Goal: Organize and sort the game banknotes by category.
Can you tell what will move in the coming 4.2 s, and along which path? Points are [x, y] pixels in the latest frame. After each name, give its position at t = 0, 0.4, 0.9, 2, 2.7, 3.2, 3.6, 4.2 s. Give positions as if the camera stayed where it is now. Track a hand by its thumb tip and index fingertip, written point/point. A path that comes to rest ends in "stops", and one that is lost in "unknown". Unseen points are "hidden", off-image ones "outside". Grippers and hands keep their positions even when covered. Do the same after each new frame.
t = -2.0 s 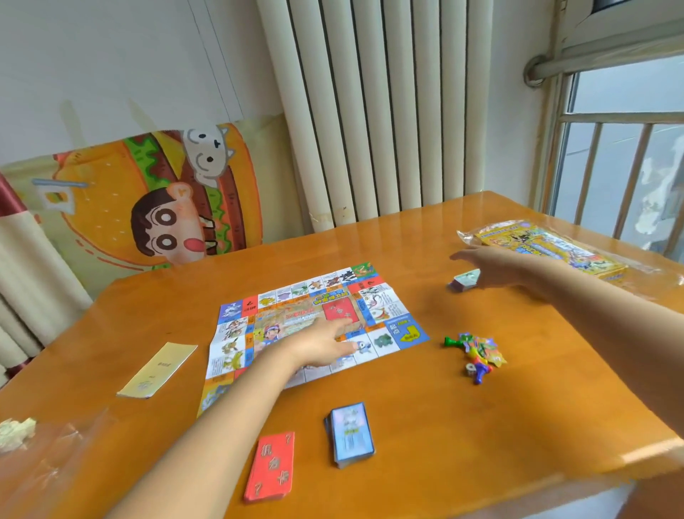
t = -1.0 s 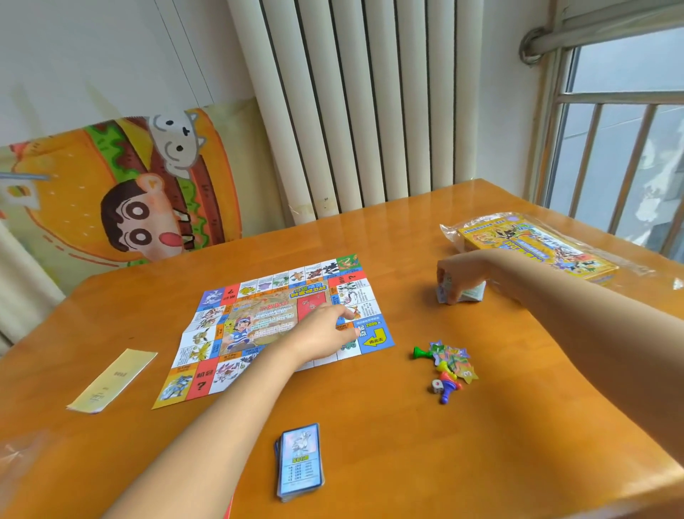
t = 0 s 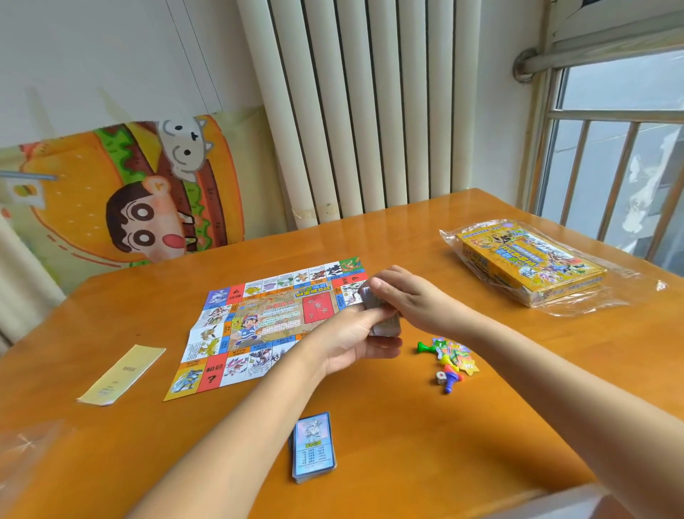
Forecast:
stack of game banknotes: [382, 312] [353, 299] [358, 303] [443, 305] [461, 317] [468, 319] [443, 311] [446, 313]
pile of pawns, die and star tokens: [451, 362] [426, 367] [392, 374] [426, 379] stops
green banknote: hidden hidden hidden [501, 301] [550, 340] stops
purple banknote: hidden hidden hidden hidden [481, 325] [499, 339] [492, 337] [488, 341]
pink banknote: hidden hidden hidden hidden hidden [476, 321] [448, 309] [451, 311]
left hand: [398, 308]/[402, 315] [359, 286]/[371, 300] [353, 298]/[375, 301] [457, 315]/[460, 305] [477, 331]/[476, 316] [492, 337]/[486, 325] [447, 293]/[457, 309] [447, 309]/[463, 314]
right hand: [374, 279]/[369, 294] [418, 379]/[399, 344] [377, 396]/[357, 365] [475, 311]/[472, 308] [505, 333]/[518, 337] [500, 323]/[508, 334] [498, 324]/[513, 334] [493, 327]/[510, 331]

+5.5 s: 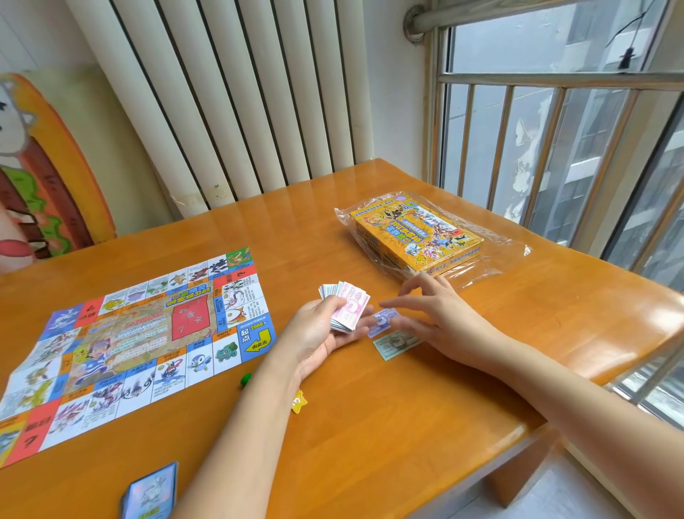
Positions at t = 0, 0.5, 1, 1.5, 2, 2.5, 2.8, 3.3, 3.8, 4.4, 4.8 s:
stack of game banknotes: [345, 306] [359, 311] [356, 307] [352, 318] [368, 352] [365, 336] [359, 319] [358, 311] [341, 310] [344, 327] [345, 327]
pink banknote: [351, 305] [383, 330] [386, 335] [413, 368] [417, 367] stops
green banknote: hidden hidden [371, 310] [359, 323] [376, 361] [373, 343] [383, 323] [396, 308] [405, 310] [395, 336] [394, 340]
blue banknote: hidden hidden hidden hidden hidden hidden hidden hidden [352, 310] [354, 329] [355, 328]
left hand: [346, 304]/[363, 304] [377, 315]/[392, 310] [380, 325]/[381, 304] [369, 328]/[372, 318] [382, 372]/[388, 361] [383, 350]/[387, 338] [392, 341]/[390, 319] [368, 321]/[380, 309] [349, 320]/[353, 310] [349, 341]/[356, 334] [351, 341]/[356, 330]
right hand: [389, 324]/[380, 309] [389, 321]/[404, 328] [395, 322]/[395, 316] [421, 355]/[432, 364] [423, 353]/[439, 360] [418, 333]/[442, 339] [388, 322]/[398, 334] [404, 306]/[405, 310] [404, 307]/[402, 300] [387, 337]/[400, 322] [390, 327]/[403, 307]

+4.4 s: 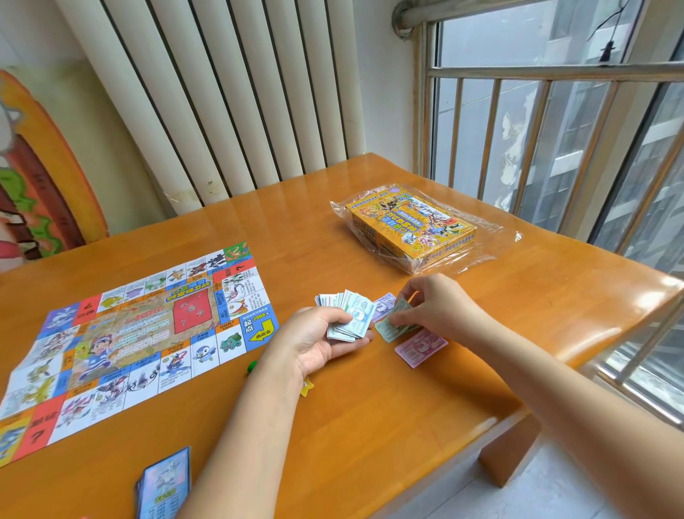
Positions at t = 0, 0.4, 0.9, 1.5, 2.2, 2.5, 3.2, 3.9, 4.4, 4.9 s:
stack of game banknotes: [346, 314] [348, 314] [373, 303] [366, 302] [374, 303] [359, 296] [353, 307] [341, 302] stops
blue banknote: [356, 315] [358, 314] [406, 321] [442, 374] stops
green banknote: hidden hidden [392, 301] [379, 305] [408, 319] [425, 279] [394, 297] [399, 317] [401, 321] [400, 326]
pink banknote: hidden hidden hidden hidden hidden hidden [393, 313] [363, 275] stops
purple banknote: hidden hidden hidden hidden [385, 300] [371, 295] hidden hidden hidden hidden
left hand: [352, 326]/[358, 320] [354, 326]/[358, 316] [387, 320]/[396, 302] [375, 316]/[381, 299] [396, 327]/[397, 299] [374, 306]/[381, 297] [372, 320]/[377, 308] [364, 302]/[365, 291] [362, 303]/[364, 292] [367, 302]/[370, 290]
right hand: [388, 321]/[400, 307] [391, 312]/[403, 292] [410, 307]/[417, 309] [443, 360]/[470, 365] [408, 317]/[417, 320] [421, 281]/[432, 275] [389, 295]/[396, 293] [394, 310]/[393, 307] [396, 315]/[389, 300] [407, 331]/[386, 316]

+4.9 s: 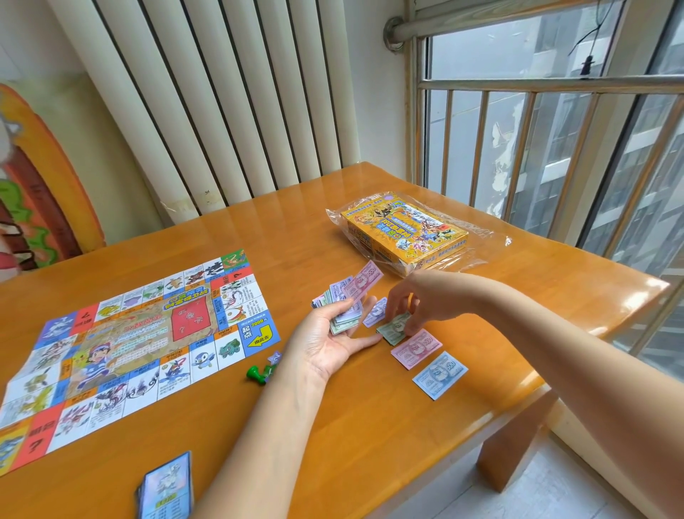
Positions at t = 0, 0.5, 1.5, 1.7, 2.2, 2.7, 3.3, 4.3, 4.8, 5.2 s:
stack of game banknotes: [340, 304] [335, 303] [364, 327] [366, 330] [371, 336] [362, 315] [330, 311] [334, 311] [336, 314] [339, 316]
pink banknote: [363, 280] [359, 278] [414, 336] [419, 344] [416, 351] stops
purple banknote: hidden hidden [374, 325] [375, 328] [379, 336] [383, 311] [377, 305] [381, 310] [369, 312] [367, 313]
left hand: [363, 306]/[366, 294] [359, 304]/[361, 293] [373, 337]/[380, 329] [373, 339]/[378, 334] [377, 348]/[378, 343] [387, 321]/[384, 313] [336, 302]/[342, 309] [341, 304]/[346, 307] stops
right hand: [402, 334]/[382, 320] [393, 338]/[374, 322] [414, 321]/[436, 334] [417, 330]/[441, 341] [412, 341]/[441, 339] [389, 305]/[398, 312] [383, 293]/[395, 308] [387, 300]/[377, 301] [375, 312]/[370, 309] [383, 321]/[377, 317]

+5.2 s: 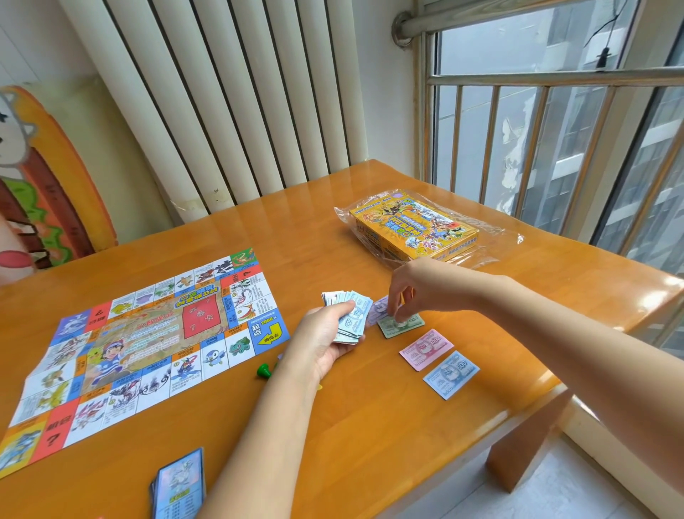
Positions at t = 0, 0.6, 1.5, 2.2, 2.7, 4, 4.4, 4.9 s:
stack of game banknotes: [348, 315] [343, 312] [337, 310] [337, 311] [336, 293] [358, 291] [360, 289] [366, 294]
small bunch of blue banknotes: [356, 312] [349, 310] [341, 305] [341, 307] [352, 293] [424, 272] [405, 302] [406, 306]
left hand: [354, 306]/[358, 308] [348, 303]/[356, 305] [344, 304]/[354, 307] [344, 306]/[353, 305] [355, 287]/[353, 283] [370, 298]/[366, 281] [384, 300]/[382, 281] [398, 309]/[391, 288]
right hand: [393, 319]/[386, 316] [390, 302]/[384, 298] [387, 316]/[372, 303] [380, 318]/[363, 308] [355, 279]/[365, 285] [423, 277]/[421, 282] [406, 303]/[416, 301] [409, 307]/[416, 292]

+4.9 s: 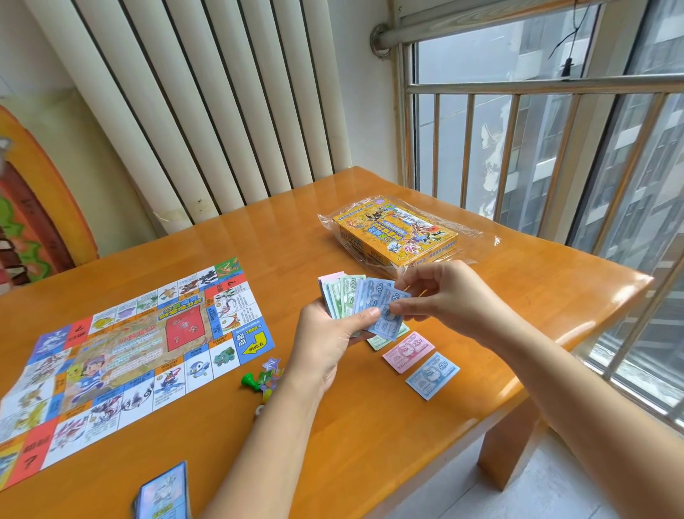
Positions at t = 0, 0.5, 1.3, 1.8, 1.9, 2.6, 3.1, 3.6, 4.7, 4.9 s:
stack of game banknotes: [347, 300] [346, 302] [365, 306] [400, 291] [413, 292] [399, 296] [372, 372] stops
small bunch of blue banknotes: [386, 310] [391, 313] [407, 317] [458, 306] [460, 308] [457, 314] [431, 370] [434, 380] [428, 377] [426, 378]
left hand: [378, 313]/[371, 293] [375, 309]/[366, 294] [388, 313]/[385, 303] [413, 288]/[420, 288] [427, 289]/[430, 291] [414, 293]/[421, 294] [388, 372]/[389, 373] [389, 373]/[387, 368] [389, 377]/[394, 375] [390, 377]/[399, 373]
right hand: [389, 311]/[395, 295] [388, 307]/[390, 292] [408, 308]/[414, 308] [469, 307]/[478, 307] [470, 311]/[475, 309] [465, 309]/[468, 303] [434, 361]/[429, 355] [446, 397]/[416, 363] [432, 396]/[406, 368] [427, 401]/[404, 374]

